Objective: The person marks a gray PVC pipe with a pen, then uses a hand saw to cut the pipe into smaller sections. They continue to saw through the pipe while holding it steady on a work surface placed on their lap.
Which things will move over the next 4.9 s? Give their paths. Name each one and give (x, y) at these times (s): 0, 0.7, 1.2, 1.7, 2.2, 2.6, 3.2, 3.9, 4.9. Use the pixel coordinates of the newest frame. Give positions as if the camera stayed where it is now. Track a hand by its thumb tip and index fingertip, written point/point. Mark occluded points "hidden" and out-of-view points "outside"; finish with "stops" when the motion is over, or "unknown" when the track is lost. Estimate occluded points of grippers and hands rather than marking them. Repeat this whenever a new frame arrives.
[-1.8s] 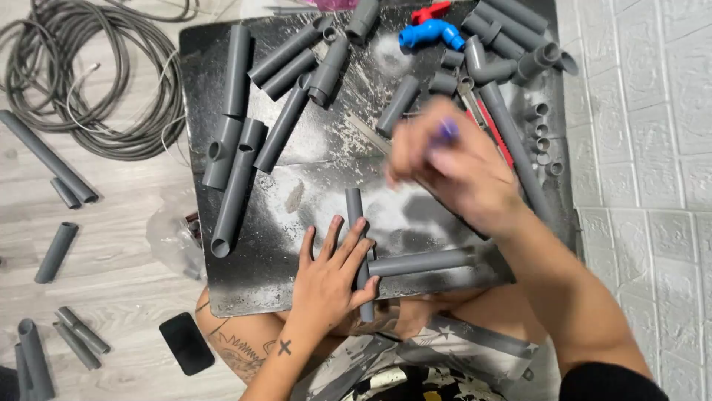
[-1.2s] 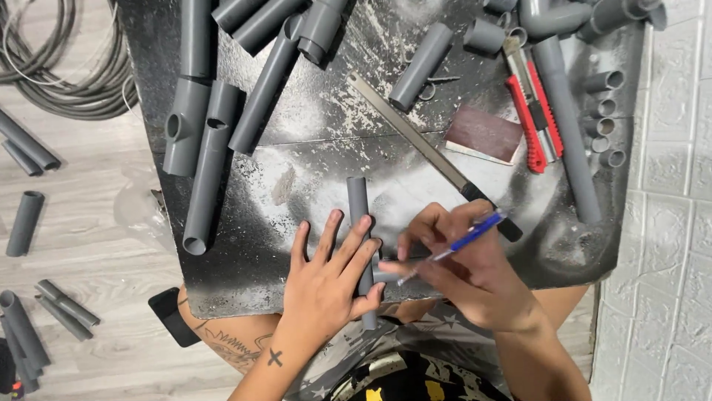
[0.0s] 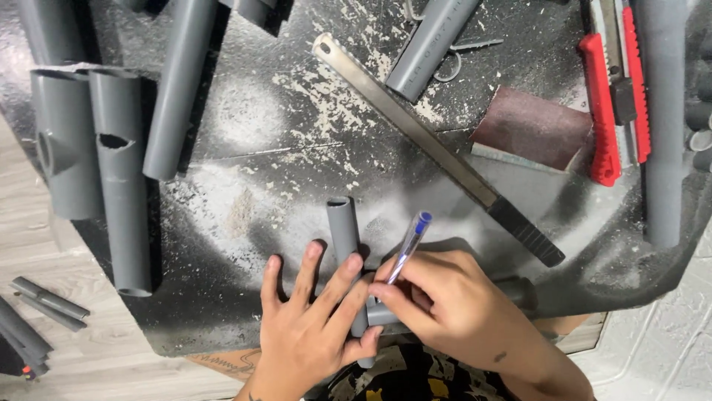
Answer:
blue ballpoint pen: (405, 252) (409, 258) (411, 251) (409, 248) (407, 246) (405, 242) (405, 241) (507, 187) (529, 75)
left hand: (381, 331)/(371, 274) (382, 328)/(367, 279) (383, 326)/(370, 271) (379, 329)/(368, 271) (378, 331)/(369, 269) (379, 330)/(370, 270) (378, 328)/(369, 270) (379, 334)/(366, 277) (368, 334)/(362, 288)
right hand: (373, 287)/(384, 286) (377, 290)/(379, 279) (374, 288)/(378, 283) (372, 290)/(379, 293) (371, 289)/(380, 291) (368, 288)/(377, 287) (368, 288)/(380, 288) (486, 259)/(516, 291) (494, 239)/(514, 212)

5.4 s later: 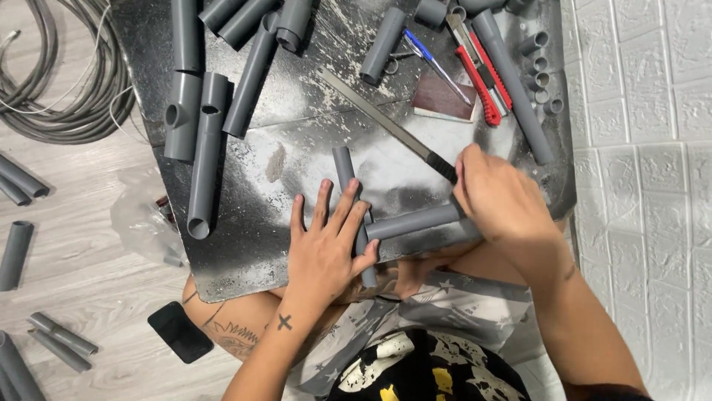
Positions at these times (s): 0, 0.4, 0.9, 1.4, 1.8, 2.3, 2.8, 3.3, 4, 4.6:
hand saw with black handle: (398, 133) (392, 134) (387, 140) (400, 231) (386, 248) (387, 253) (390, 271) (386, 276) (390, 269) (390, 266)
right hand: (453, 176)/(467, 176) (449, 177)/(453, 167) (451, 178)/(460, 177) (416, 330)/(430, 269) (409, 343)/(410, 303) (414, 357)/(417, 326) (416, 375)/(424, 339) (419, 386)/(424, 373) (417, 372)/(416, 350) (417, 379)/(419, 358)

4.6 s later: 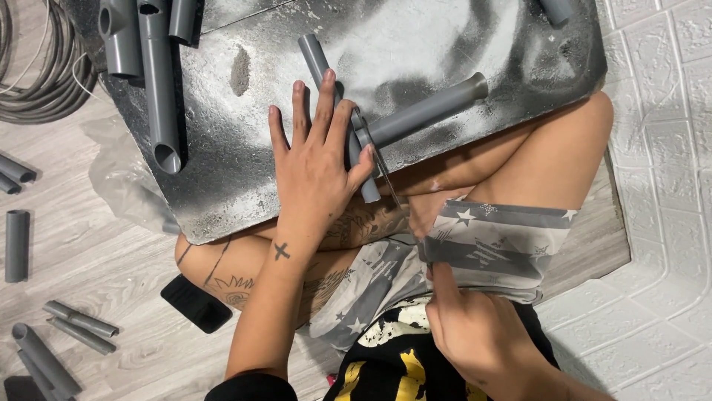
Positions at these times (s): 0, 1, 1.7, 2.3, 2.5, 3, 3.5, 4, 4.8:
hand saw with black handle: (392, 189) (392, 189) (390, 194) (380, 196) (386, 193) (390, 190) (476, 145) (426, 40) outside
gray PVC pipe with flared end: (425, 110) (426, 111) (424, 109) (423, 107) (423, 108) (423, 107) (420, 109) (420, 109) (452, 80)
left hand: (371, 146)/(351, 105) (370, 146)/(350, 106) (368, 144)/(349, 103) (370, 142)/(348, 100) (369, 141)/(349, 98) (370, 142)/(349, 104) (371, 141)/(351, 106) (372, 140)/(352, 97) (363, 108)/(354, 92)
right hand: (437, 303)/(437, 281) (440, 292)/(439, 284) (428, 292)/(437, 270) (423, 294)/(426, 264) (430, 293)/(436, 265) (437, 283)/(440, 277) (501, 255)/(498, 244) (449, 154)/(469, 148) (441, 105)/(503, 89)

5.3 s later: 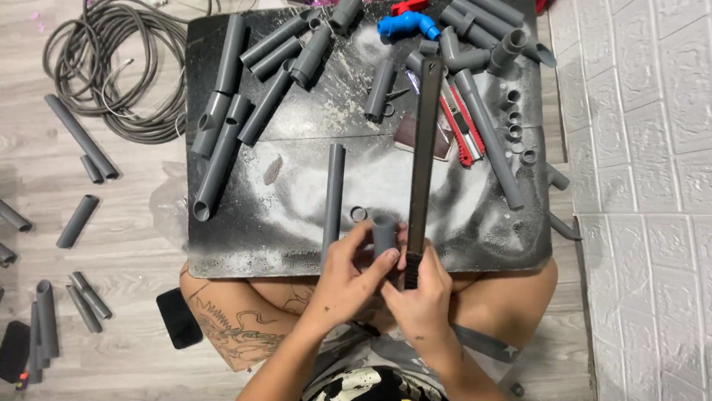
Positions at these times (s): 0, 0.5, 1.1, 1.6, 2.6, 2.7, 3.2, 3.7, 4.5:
hand saw with black handle: (422, 173) (471, 278) (430, 252) (404, 197) (411, 204) stops
gray PVC pipe with flared end: (386, 254) (378, 299) (363, 265) (318, 262) (314, 252) stops
small gray PVC ring: (358, 213) (358, 213) (358, 213) (358, 213) (366, 261) stops
left hand: (396, 252)/(397, 228) (389, 292)/(390, 265) (390, 277)/(395, 241) (337, 278)/(353, 252) (357, 255)/(348, 233) stops
right hand: (385, 257)/(399, 248) (483, 315)/(461, 317) (441, 316)/(446, 298) (423, 253)/(442, 228) (366, 267)/(367, 265) stops

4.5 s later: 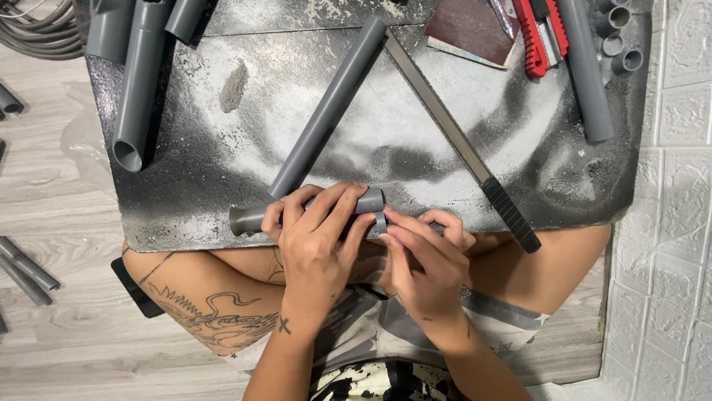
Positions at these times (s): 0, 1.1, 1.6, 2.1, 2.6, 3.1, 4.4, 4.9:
hand saw with black handle: (462, 139) (462, 139) (462, 139) (462, 139) (461, 142) (464, 199) (401, 203) (399, 209)
gray PVC pipe with flared end: (307, 211) (308, 211) (307, 210) (308, 211) (306, 212) (316, 217) (326, 215) (336, 217)
small gray PVC ring: (379, 223) (380, 223) (379, 223) (478, 184) (507, 113) stops
left hand: (376, 212)/(362, 188) (376, 210)/(363, 188) (377, 210)/(363, 188) (377, 214)/(364, 184) (371, 213)/(362, 187) (379, 212)/(371, 190) (389, 207)/(380, 186) (396, 207)/(387, 186)
right hand: (384, 229)/(383, 230) (385, 232)/(384, 231) (385, 230)/(384, 230) (472, 188)/(475, 194) (515, 236)/(517, 207) (492, 279)/(480, 316) (416, 298)/(424, 286) (418, 297)/(430, 262)

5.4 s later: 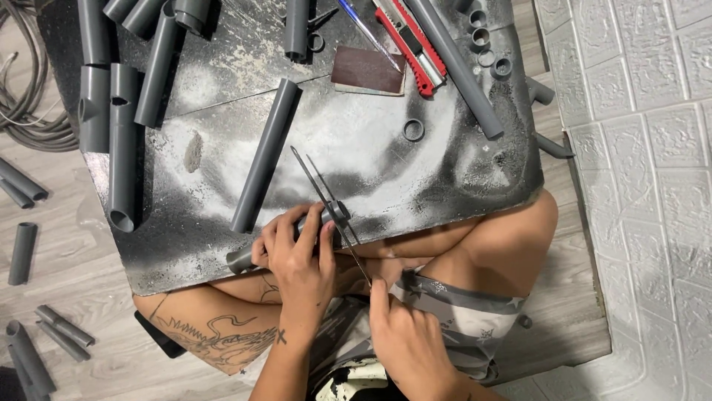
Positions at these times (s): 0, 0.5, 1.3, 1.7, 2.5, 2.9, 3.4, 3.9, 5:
hand saw with black handle: (337, 226) (342, 226) (354, 244) (361, 250) (348, 223) (319, 209) (363, 248) (364, 245) (343, 224)
right hand: (389, 309)/(381, 284) (375, 302)/(380, 296) (390, 319)/(396, 310) (401, 332)/(403, 325) (385, 303)/(397, 277) (356, 267)/(361, 281) (398, 331)/(405, 315) (406, 333)/(407, 320) (379, 292)/(385, 287)

